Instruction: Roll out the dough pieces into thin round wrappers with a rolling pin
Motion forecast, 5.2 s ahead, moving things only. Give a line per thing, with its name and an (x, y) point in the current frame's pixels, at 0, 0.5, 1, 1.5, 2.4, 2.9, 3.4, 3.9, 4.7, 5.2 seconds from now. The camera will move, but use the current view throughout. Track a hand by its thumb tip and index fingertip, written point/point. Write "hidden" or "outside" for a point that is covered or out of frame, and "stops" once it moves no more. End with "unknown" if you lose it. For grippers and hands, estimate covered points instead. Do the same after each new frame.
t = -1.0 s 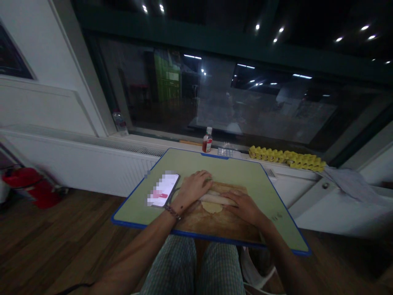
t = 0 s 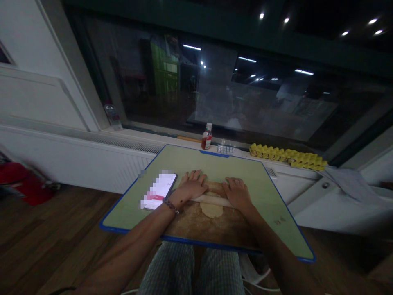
wooden rolling pin: (214, 200) (213, 208) (212, 201) (215, 215) (218, 222) (235, 184) (238, 185) (236, 185) (234, 185) (232, 185)
flat round dough wrapper: (212, 206) (212, 206) (212, 206) (212, 206) (212, 206) (212, 206) (211, 209) (209, 197) (208, 203) (206, 205)
left hand: (206, 185)/(206, 177) (206, 193)/(211, 182) (208, 184)/(206, 172) (209, 204)/(215, 190) (211, 226)/(217, 207) (198, 189)/(198, 180) (212, 205)/(210, 197) (206, 192)/(206, 184) (205, 199)/(206, 186) (204, 218)/(209, 203)

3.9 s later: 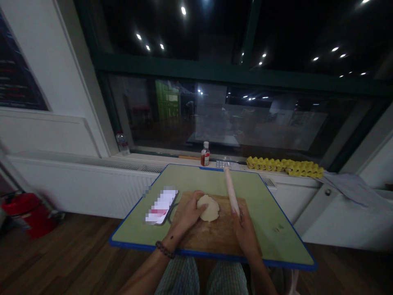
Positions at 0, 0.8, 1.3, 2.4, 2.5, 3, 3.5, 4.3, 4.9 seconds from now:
wooden rolling pin: (232, 194) (230, 195) (228, 195) (212, 212) (213, 212) (212, 215) (213, 218) (213, 225) (209, 211)
flat round dough wrapper: (208, 208) (208, 214) (206, 217) stops
left hand: (205, 204)/(205, 196) (205, 211)/(205, 199) (204, 230)/(209, 214) (201, 203)/(201, 197) (199, 205)/(201, 197) (200, 205)/(196, 192) (197, 210)/(202, 197) (198, 218)/(203, 202) (199, 193)/(196, 182)
right hand: (234, 210)/(232, 204) (233, 211)/(231, 204) (232, 212)/(230, 206) (225, 201)/(219, 201) (223, 197)/(220, 196) (226, 195)/(223, 193) (225, 204)/(221, 198) (225, 207)/(223, 195) (222, 193)/(221, 184)

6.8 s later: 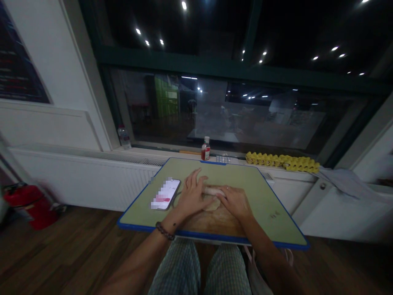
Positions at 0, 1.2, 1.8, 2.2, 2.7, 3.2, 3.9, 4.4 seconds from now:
wooden rolling pin: (215, 192) (212, 197) (206, 204) (210, 199) (209, 200) (208, 207) (211, 198) (211, 196)
left hand: (214, 196)/(206, 180) (207, 186)/(203, 179) (207, 191)/(208, 180) (210, 183)/(205, 173) (210, 186)/(206, 177) (210, 197)/(211, 187) (208, 182)/(207, 178) (209, 180)/(209, 180)
right hand: (218, 194)/(217, 190) (218, 183)/(218, 183) (217, 193)/(216, 189) (216, 184)/(219, 180) (216, 185)/(220, 178) (216, 197)/(216, 189) (216, 181)/(220, 175) (216, 178)/(215, 180)

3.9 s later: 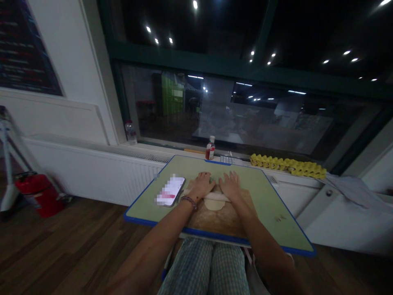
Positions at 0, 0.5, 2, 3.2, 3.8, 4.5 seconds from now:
wooden rolling pin: (214, 197) (214, 195) (213, 199) (211, 205) (205, 201) (205, 199)
left hand: (213, 181)/(211, 177) (214, 179)/(213, 179) (214, 183)/(213, 185) (208, 207)/(203, 195) (205, 203)/(198, 188) (206, 197)/(197, 184)
right hand: (221, 180)/(224, 175) (220, 178)/(219, 179) (217, 184)/(215, 184) (221, 189)/(218, 187) (211, 182)/(207, 180) (213, 183)/(208, 179)

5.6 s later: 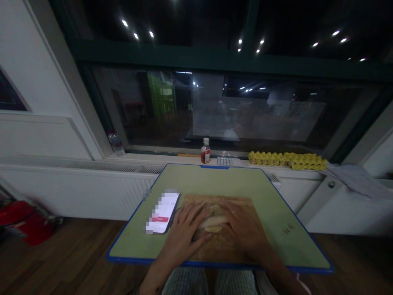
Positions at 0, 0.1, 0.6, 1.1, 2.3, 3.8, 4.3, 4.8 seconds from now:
wooden rolling pin: (214, 221) (214, 223) (225, 201) (236, 193) (237, 193) (234, 196) (216, 220) (214, 218)
left hand: (207, 233)/(209, 210) (202, 233)/(207, 212) (209, 239)/(215, 220) (216, 232)/(217, 214) unknown
right hand: (224, 223)/(219, 207) (224, 226)/(219, 212) (237, 218)/(234, 212) (245, 213)/(242, 201) (244, 212)/(241, 202) (241, 214)/(238, 204) (226, 229)/(220, 217) (230, 219)/(222, 209)

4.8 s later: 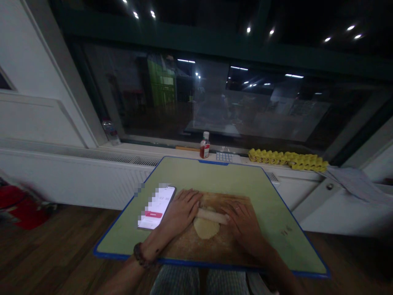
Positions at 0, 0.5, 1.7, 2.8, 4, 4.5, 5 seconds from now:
wooden rolling pin: (211, 216) (212, 205) (212, 204) (232, 203) (240, 198) (237, 201) (236, 201)
flat round dough wrapper: (206, 224) (206, 224) (206, 224) (207, 222) (210, 221) (210, 232) (212, 227)
left hand: (197, 204)/(203, 196) (197, 194)/(201, 186) (203, 196)/(201, 187) (198, 242)/(204, 217) (218, 232)/(207, 207) (210, 247)/(218, 224) (218, 237)/(217, 218)
right hand: (227, 217)/(219, 207) (224, 190)/(220, 183) (221, 190)/(218, 183) (242, 222)/(239, 212) (246, 218)/(244, 209) (244, 220)/(242, 211) (243, 221)/(242, 210)

